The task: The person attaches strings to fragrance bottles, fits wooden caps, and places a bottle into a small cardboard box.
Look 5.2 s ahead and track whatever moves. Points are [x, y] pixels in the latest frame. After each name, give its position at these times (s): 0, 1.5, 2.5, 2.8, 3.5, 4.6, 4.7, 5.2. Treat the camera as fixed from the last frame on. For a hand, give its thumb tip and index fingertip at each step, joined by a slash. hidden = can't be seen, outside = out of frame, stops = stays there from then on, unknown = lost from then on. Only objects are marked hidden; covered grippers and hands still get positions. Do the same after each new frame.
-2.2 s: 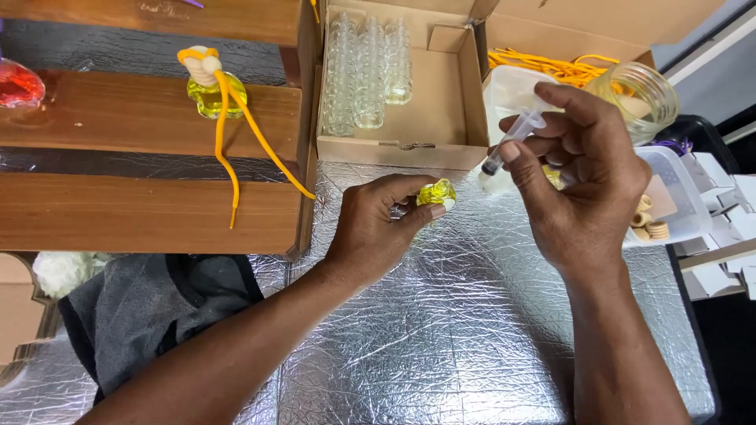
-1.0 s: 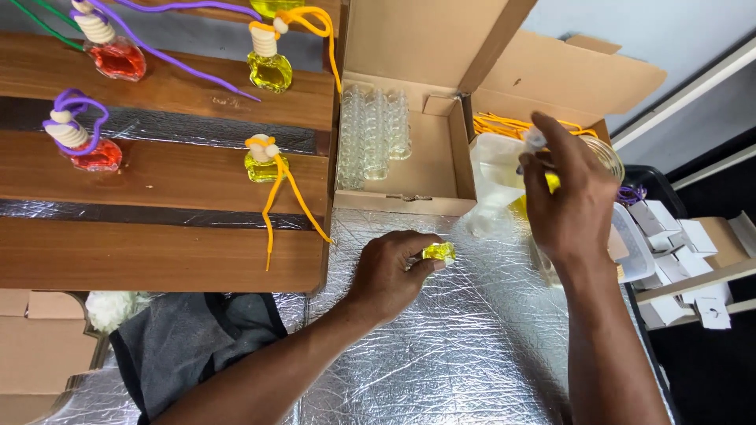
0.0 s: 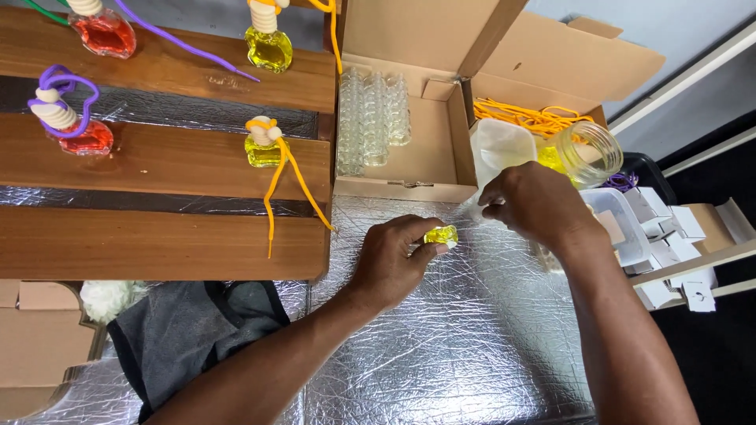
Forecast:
tiny clear plastic stopper: hidden hidden hidden hidden [477, 258] [462, 232] [460, 231] [455, 228]
right hand: [494, 211]/[485, 202] [490, 206]/[487, 199] [493, 204]/[495, 207] [503, 210]/[498, 210] [492, 264]/[488, 269] [471, 241]/[470, 229] [470, 239]/[468, 227] [454, 241]/[453, 232]

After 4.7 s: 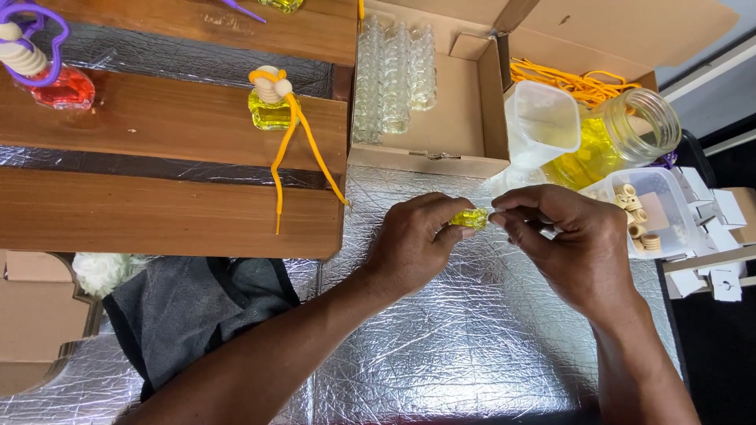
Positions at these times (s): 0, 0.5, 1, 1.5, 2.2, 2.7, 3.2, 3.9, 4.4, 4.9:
small glass bottle of yellow liquid: [470, 218] [468, 219] [460, 207] [462, 215] [470, 224] [472, 226] [490, 220] [515, 211] [480, 220] [458, 243]
tiny clear plastic stopper: [489, 211] [483, 208] [477, 204] [472, 201] [471, 207] [480, 211] hidden hidden hidden hidden
left hand: [471, 229]/[474, 214] [469, 228]/[476, 214] [464, 215]/[461, 196] [460, 215]/[467, 209] [479, 219]/[481, 199] [473, 217]/[479, 210] [470, 222]/[483, 197] [443, 192]/[467, 171] [442, 191]/[468, 172] [445, 195]/[472, 179]
right hand: [500, 221]/[499, 207] [484, 222]/[484, 213] [466, 239]/[474, 187] [459, 230]/[477, 189] [465, 239]/[482, 204] [465, 239]/[484, 206] [480, 232]/[502, 197] [498, 218]/[539, 191] [467, 230]/[494, 216] [461, 250]/[468, 225]

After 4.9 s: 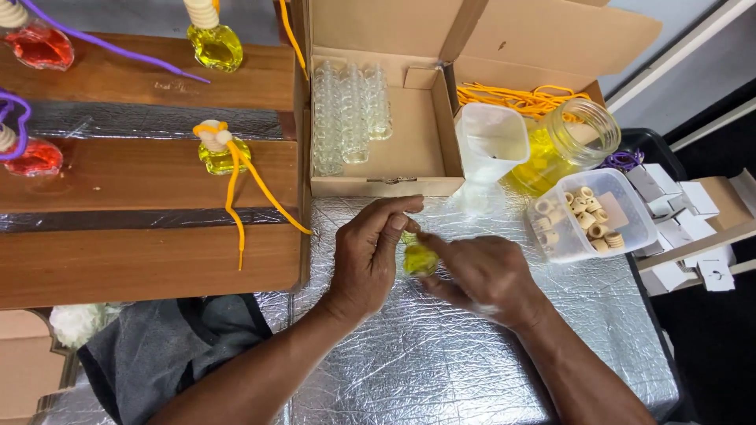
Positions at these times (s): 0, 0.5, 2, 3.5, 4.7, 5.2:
small glass bottle of yellow liquid: [419, 259] [408, 262] [436, 232] [467, 237] [434, 224] [392, 214]
tiny clear plastic stopper: hidden hidden [431, 208] [439, 243] [409, 200] hidden
left hand: [395, 214]/[420, 197] [393, 211]/[417, 195] [431, 244]/[431, 191] [436, 261]/[434, 200] [426, 244]/[413, 190] [396, 221]/[392, 193]
right hand: [424, 265]/[425, 240] [417, 266]/[411, 237] [438, 252]/[440, 199] [468, 218]/[462, 186] [448, 230]/[437, 205] [660, 170]/[665, 157]

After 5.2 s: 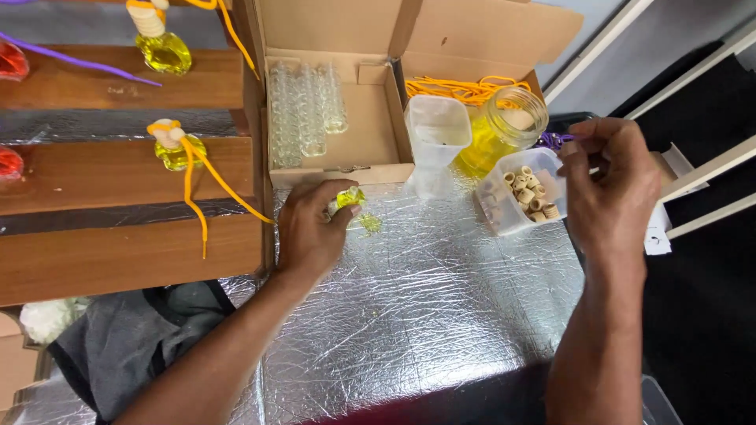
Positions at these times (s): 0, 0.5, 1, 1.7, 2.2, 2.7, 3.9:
left hand: [358, 209]/[353, 183] [351, 216]/[346, 188] [355, 218]/[347, 187] [362, 205]/[352, 176] [361, 208]/[363, 190] [360, 211]/[364, 194] [404, 261]/[413, 251]
right hand: [574, 146]/[577, 135] [526, 207]/[502, 201] [512, 204]/[499, 194] [465, 265]/[453, 256] [530, 205]/[512, 199] [494, 211]/[514, 198] [478, 89]/[470, 87]

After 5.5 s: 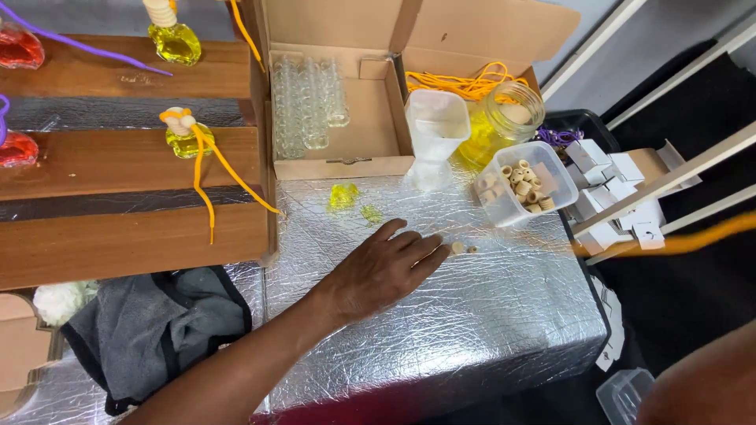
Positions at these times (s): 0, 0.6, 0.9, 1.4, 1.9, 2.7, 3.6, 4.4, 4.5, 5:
ribbed wooden cap: [457, 248] [432, 252] [429, 252] [423, 252] [418, 252] [417, 253] [421, 257] stops
orange string: [691, 241] [465, 405] [462, 403] [458, 406] [455, 406] [453, 390] [452, 389] [449, 385] [449, 386] [443, 397]
left hand: [416, 263]/[440, 252] [413, 267]/[433, 259] [416, 274]/[431, 244] [415, 268]/[433, 258] [419, 257]/[430, 239] stops
right hand: [609, 224]/[596, 227] [446, 257]/[441, 258] [428, 267]/[417, 270] [446, 263]/[434, 261] [464, 264]/[446, 248] [457, 263]/[438, 258] [441, 264]/[439, 268] [432, 266]/[428, 256] [430, 266]/[431, 252] [435, 269]/[432, 269]

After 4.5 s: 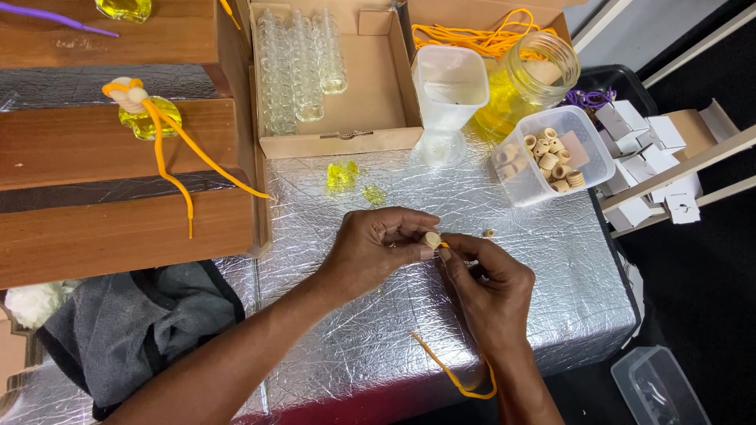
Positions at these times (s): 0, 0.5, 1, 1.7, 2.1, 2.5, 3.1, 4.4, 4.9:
ribbed wooden cap: [431, 241] [433, 245] [433, 249] [440, 244] [436, 247] [436, 251] [449, 249] [574, 190] [514, 191]
orange string: [461, 388] [454, 399] [469, 368] [460, 345] [458, 343] [457, 344] [467, 341] [529, 214] [478, 220]
left hand: [433, 255]/[437, 222] [436, 260]/[440, 228] [435, 265]/[435, 225] [427, 247]/[441, 233] [432, 247]/[434, 240] [424, 248]/[425, 247] [412, 250]/[411, 245] [416, 286]/[408, 298] [439, 338]/[394, 302]
right hand: [440, 254]/[441, 238] [446, 256]/[442, 257] [439, 259]/[441, 245] [439, 259]/[440, 238] [437, 261]/[441, 237] [428, 264]/[433, 242] [440, 258]/[443, 245] [566, 190]/[568, 189] [506, 202]/[506, 185]

